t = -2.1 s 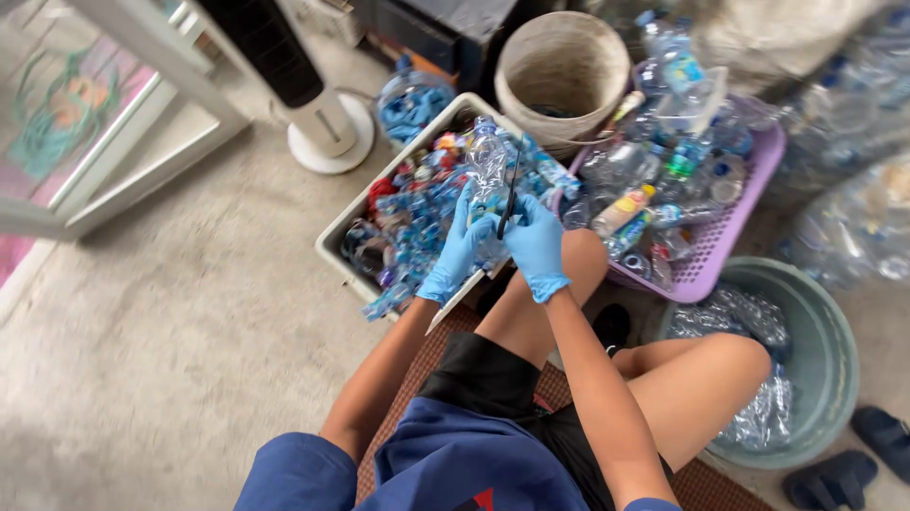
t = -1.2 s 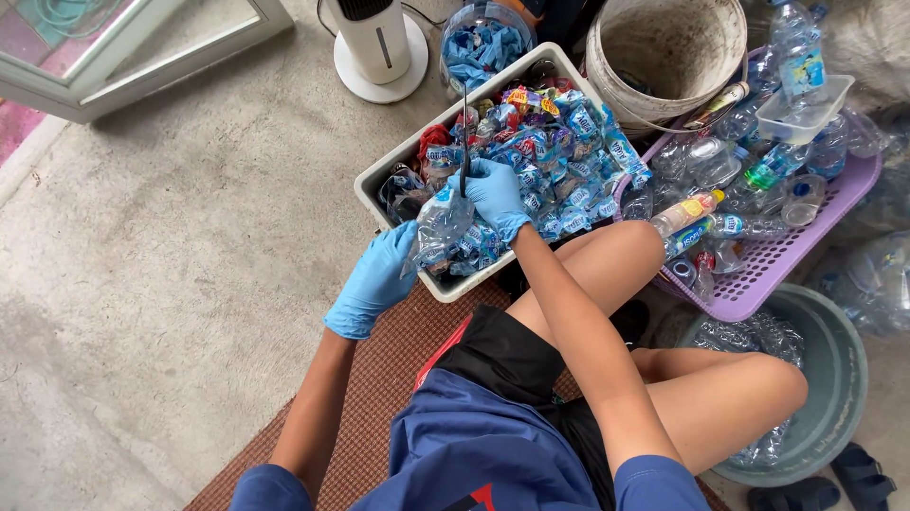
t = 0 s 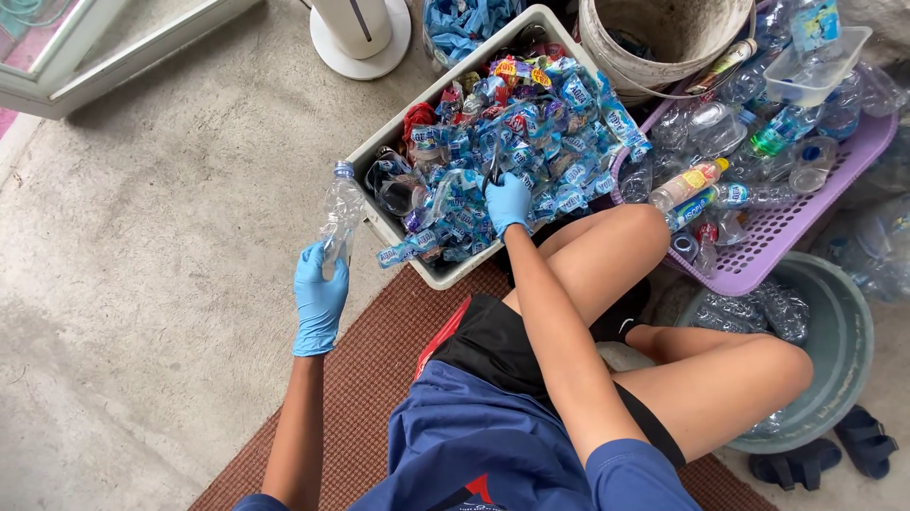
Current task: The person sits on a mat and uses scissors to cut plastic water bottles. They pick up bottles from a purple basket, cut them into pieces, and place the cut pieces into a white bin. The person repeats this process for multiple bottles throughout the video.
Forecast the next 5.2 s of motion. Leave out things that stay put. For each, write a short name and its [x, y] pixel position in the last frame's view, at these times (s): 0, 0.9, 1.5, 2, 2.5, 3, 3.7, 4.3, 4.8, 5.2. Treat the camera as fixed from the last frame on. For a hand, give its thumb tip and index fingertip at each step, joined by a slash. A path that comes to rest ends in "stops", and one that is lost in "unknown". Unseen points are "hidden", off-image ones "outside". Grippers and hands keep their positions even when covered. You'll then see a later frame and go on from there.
black-handled scissors: [493, 168] hidden hidden hidden hidden hidden hidden hidden hidden [477, 178]
clear plastic bottle: [341, 217] [396, 199] [678, 171] [909, 423] hidden hidden hidden hidden hidden hidden
left hand: [337, 259]/[331, 241] [391, 246]/[384, 226] [638, 230]/[637, 199] [688, 259]/[695, 242] [449, 211]/[443, 215] [404, 253]/[416, 251] [334, 324]/[346, 316] [335, 298]/[351, 297] [339, 296]/[354, 299] [395, 252]/[406, 253]
right hand: [478, 178]/[489, 183] [487, 195]/[482, 199] [651, 220]/[661, 188] [901, 421]/[891, 413] outside/[895, 342] [555, 151]/[550, 158] [485, 204]/[481, 199] [483, 193]/[480, 194] [483, 202]/[481, 208] [485, 206]/[500, 188]

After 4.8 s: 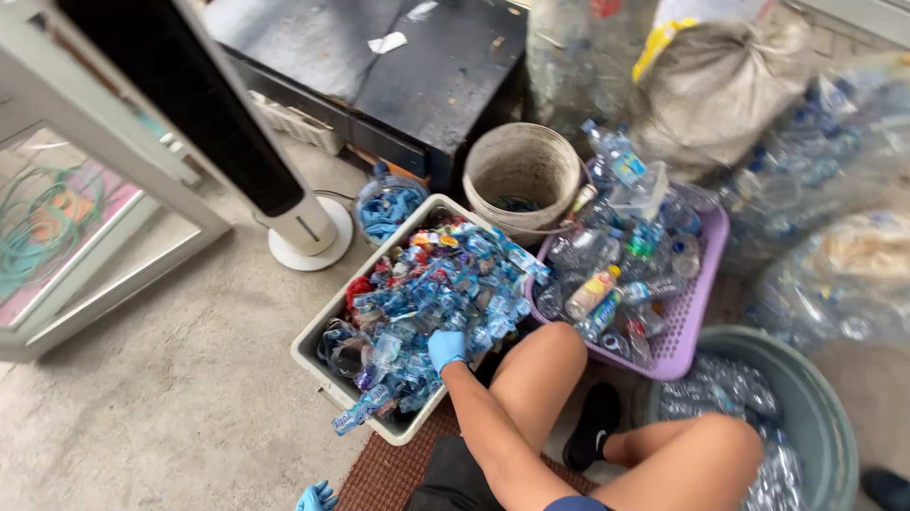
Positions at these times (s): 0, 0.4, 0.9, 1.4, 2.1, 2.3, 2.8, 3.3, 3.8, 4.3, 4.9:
black-handled scissors: hidden [421, 320] [738, 322] [786, 333] [759, 315] [763, 309] [719, 337] [699, 354] [683, 410] [646, 388] [634, 388]
clear Aqua bottle with blue neck ring: hidden hidden [690, 282] [672, 281] [667, 273] [678, 273] [668, 323] [691, 320] [635, 302] [625, 313] [599, 311]
blue Aqua label: hidden hidden hidden hidden hidden hidden [655, 310] [698, 298] [634, 282] [624, 294] [598, 291]
blue bottle cap: hidden hidden hidden hidden hidden hidden hidden [724, 246] [659, 229] [646, 244] [613, 242]
left hand: [309, 477]/[326, 478] [359, 408]/[371, 407] [578, 265]/[578, 269] [652, 305]/[646, 294] [636, 284]/[642, 268] [643, 282]/[655, 261] [638, 324]/[674, 292] [673, 310]/[671, 273] [625, 309]/[609, 283] [610, 319]/[601, 292] [582, 319]/[580, 296]
right hand: [440, 343]/[439, 349] [433, 342]/[443, 323] [716, 319]/[733, 316] [767, 329]/[773, 340] [739, 311]/[750, 323] [737, 309]/[755, 319] [702, 338]/[709, 322] [672, 347]/[699, 322] [678, 421]/[654, 398] [633, 410]/[630, 389] [615, 405]/[619, 380]

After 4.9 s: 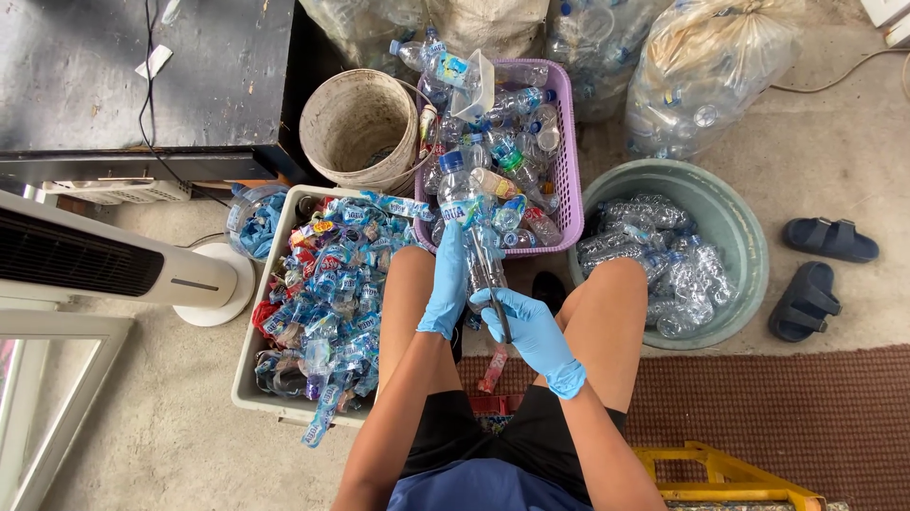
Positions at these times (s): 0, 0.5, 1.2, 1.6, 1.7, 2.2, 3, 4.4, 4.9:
black-handled scissors: [493, 291] [494, 293] [495, 291] [497, 287] [496, 287] [494, 288] [495, 285] [374, 262] [348, 318]
clear Aqua bottle with blue neck ring: [468, 230] [469, 232] [474, 235] [478, 234] [478, 235] [478, 237] [479, 240] [331, 309] [278, 354]
blue Aqua label: [462, 212] [463, 213] [470, 218] [473, 219] [474, 221] [475, 222] [476, 225] [321, 287] [272, 336]
blue bottle cap: [451, 160] [453, 165] [461, 168] [466, 169] [468, 170] [468, 170] [472, 172] [297, 252] [249, 307]
left hand: [460, 244]/[451, 224] [455, 241]/[450, 221] [476, 245]/[462, 227] [469, 248]/[462, 227] [470, 247]/[462, 226] [471, 242]/[458, 226] [472, 243]/[456, 228] [323, 302]/[318, 290] [276, 341]/[276, 334]
right hand: [482, 314]/[479, 290] [482, 314]/[479, 294] [486, 313]/[482, 296] [488, 311]/[483, 293] [488, 310]/[483, 292] [486, 312]/[481, 293] [486, 308]/[479, 289] [385, 291]/[376, 274] [354, 325]/[359, 326]

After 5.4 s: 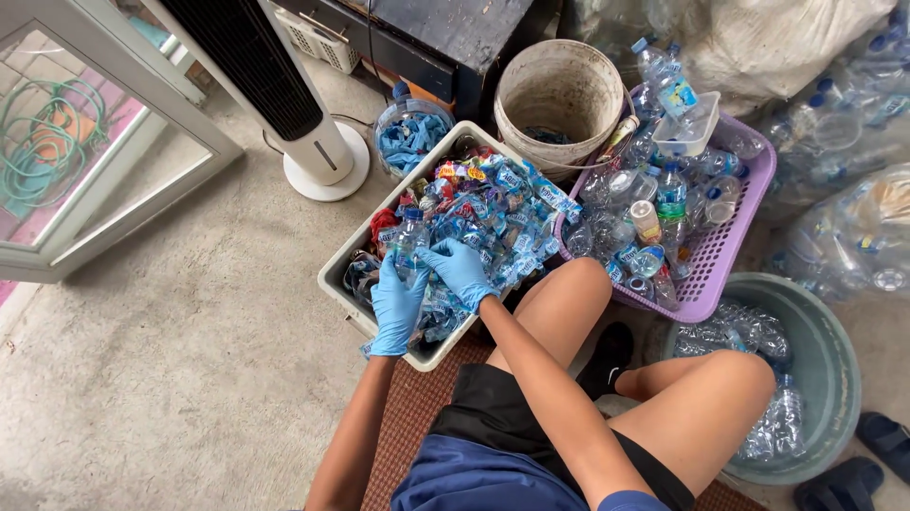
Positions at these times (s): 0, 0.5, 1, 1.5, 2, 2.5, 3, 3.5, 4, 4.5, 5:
clear Aqua bottle with blue neck ring: [409, 263] [434, 291] [348, 293] [412, 273] [485, 275] [425, 360] [367, 383] [460, 236] [882, 392] hidden hidden
blue Aqua label: [411, 251] [430, 272] [434, 276] hidden hidden hidden hidden hidden hidden hidden hidden
blue bottle cap: [411, 214] [374, 236] [337, 258] [418, 235] [510, 226] [454, 183] [398, 103] hidden hidden hidden hidden
left hand: [429, 265]/[395, 250] [419, 311]/[413, 274] [374, 309]/[335, 299] [435, 291]/[402, 266] [498, 307]/[482, 267] [414, 356]/[451, 326] [348, 368]/[388, 350] [469, 246]/[475, 231] [555, 268]/[559, 261] [440, 299]/[431, 290] [438, 303]/[437, 303]
right hand: [417, 252]/[430, 254] [424, 241]/[429, 246] [436, 260]/[434, 261] [442, 223]/[448, 244] [495, 219]/[524, 245] [454, 185]/[477, 213] [393, 101]/[414, 128] [475, 271]/[474, 247] [836, 397]/[824, 405] [816, 327]/[815, 336] [701, 263]/[707, 261]

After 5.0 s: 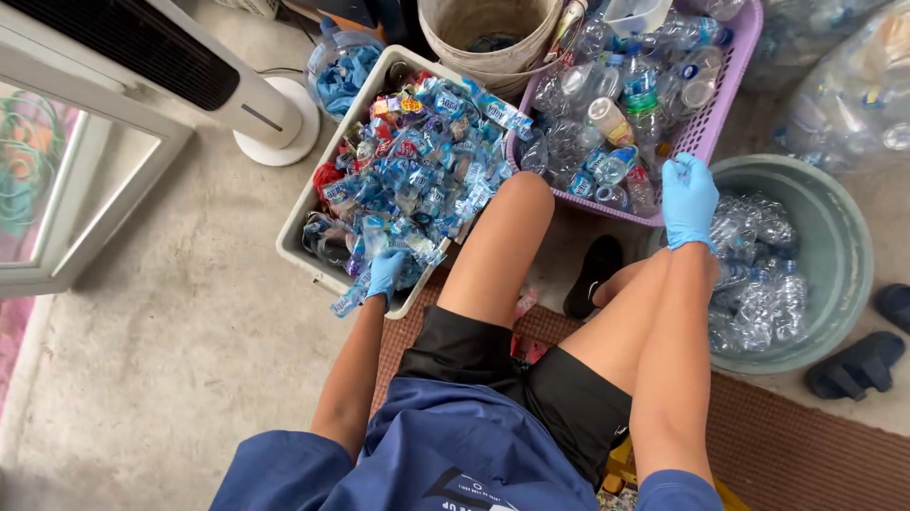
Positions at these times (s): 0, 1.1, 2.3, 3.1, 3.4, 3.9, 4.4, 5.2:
black-handled scissors: hidden hidden [563, 129] [732, 167] [690, 142] [646, 140] [692, 157] [708, 159]
left hand: [411, 251]/[411, 250] [419, 224]/[425, 212] [578, 127]/[585, 118] [667, 174]/[694, 178] [641, 134]/[662, 135] [627, 134]/[645, 116] [645, 186]/[674, 165] [582, 146]/[586, 143]
right hand: [670, 162]/[679, 157] [664, 175]/[670, 176] [629, 136]/[608, 138] [695, 165]/[690, 169] [735, 157]/[710, 164] [659, 154]/[646, 159] [683, 152]/[672, 159] [700, 173]/[698, 150]

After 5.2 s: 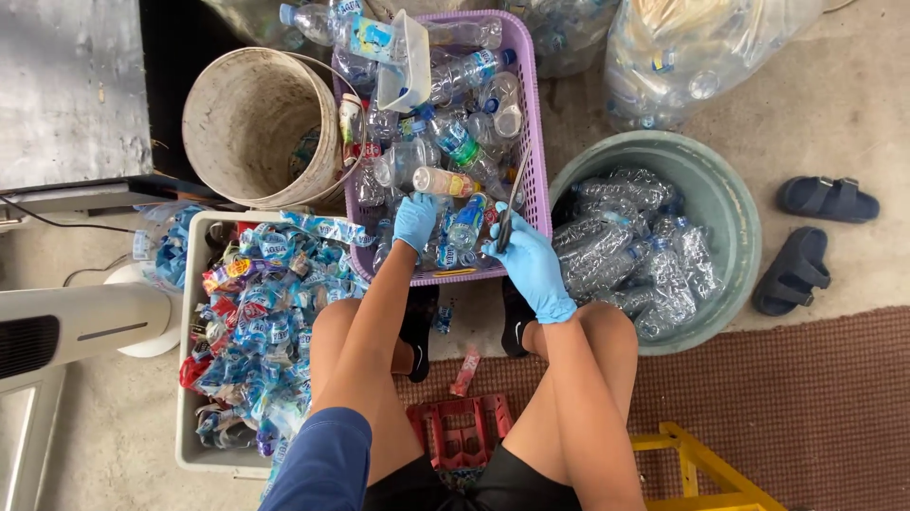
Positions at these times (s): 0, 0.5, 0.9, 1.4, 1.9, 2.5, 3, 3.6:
black-handled scissors: [508, 216] [503, 217] [473, 307] [435, 378] [441, 370] [446, 361] [446, 356] [444, 387]
capless clear Aqua bottle: [422, 216] [427, 203] [399, 226] [391, 284] [408, 299] [410, 305] [415, 294] [414, 307]
left hand: [427, 207]/[430, 201] [418, 203]/[410, 202] [401, 263]/[395, 254] [393, 319]/[390, 302] [414, 339]/[407, 316] [414, 345]/[368, 315] [421, 332]/[374, 305] [417, 348]/[375, 310]
right hand: [506, 234]/[497, 208] [491, 225]/[491, 201] [470, 314]/[451, 305] [424, 408]/[420, 371] [434, 399]/[431, 366] [435, 384]/[440, 352] [437, 378]/[438, 351] [437, 404]/[420, 385]

